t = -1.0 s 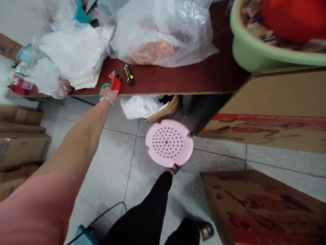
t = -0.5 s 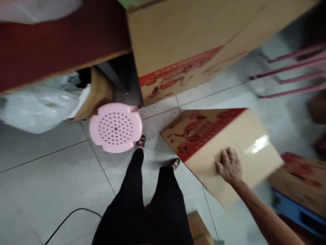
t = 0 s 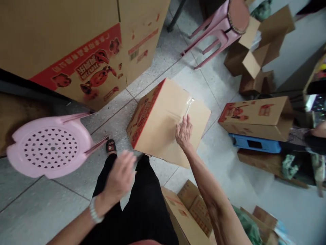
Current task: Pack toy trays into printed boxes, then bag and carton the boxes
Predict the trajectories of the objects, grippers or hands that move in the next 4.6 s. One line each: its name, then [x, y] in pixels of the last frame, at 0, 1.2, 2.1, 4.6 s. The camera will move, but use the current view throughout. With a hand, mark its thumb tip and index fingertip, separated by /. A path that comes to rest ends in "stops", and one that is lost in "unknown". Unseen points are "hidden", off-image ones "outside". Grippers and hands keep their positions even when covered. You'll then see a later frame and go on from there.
large printed cardboard carton: [168, 122] [165, 140] [153, 156] [179, 170]
left hand: [137, 168]/[140, 153] [159, 176]/[157, 163] [135, 187]/[125, 177] [178, 143]/[169, 137]
right hand: [176, 125]/[181, 116] [189, 105]/[180, 111] [172, 139]/[164, 127] unknown

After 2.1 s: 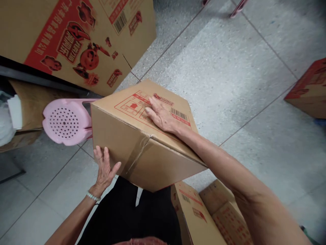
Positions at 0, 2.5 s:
large printed cardboard carton: [145, 136] [166, 151]
left hand: [119, 163]/[105, 149] [153, 110]/[153, 109]

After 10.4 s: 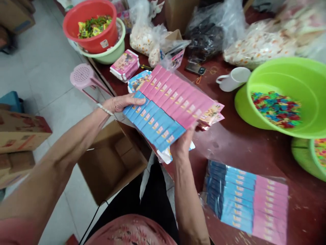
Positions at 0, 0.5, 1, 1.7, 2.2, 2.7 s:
large printed cardboard carton: [112, 162] [112, 162] [106, 151] [106, 152] [114, 152] [121, 151]
bagged bundle of blue and pink boxes: [166, 108] [118, 170] [131, 147] hidden hidden [117, 146]
left hand: [149, 101]/[151, 103] [87, 170]/[96, 163] [87, 160]/[87, 158] [88, 161]/[86, 160] unknown
right hand: [197, 119]/[183, 109] [106, 170]/[127, 153] [125, 146]/[127, 147] unknown

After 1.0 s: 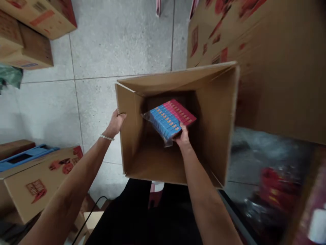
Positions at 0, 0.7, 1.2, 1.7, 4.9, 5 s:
large printed cardboard carton: [173, 126] [159, 119] [167, 124] [173, 128] stops
bagged bundle of blue and pink boxes: [171, 119] hidden hidden [156, 108] stops

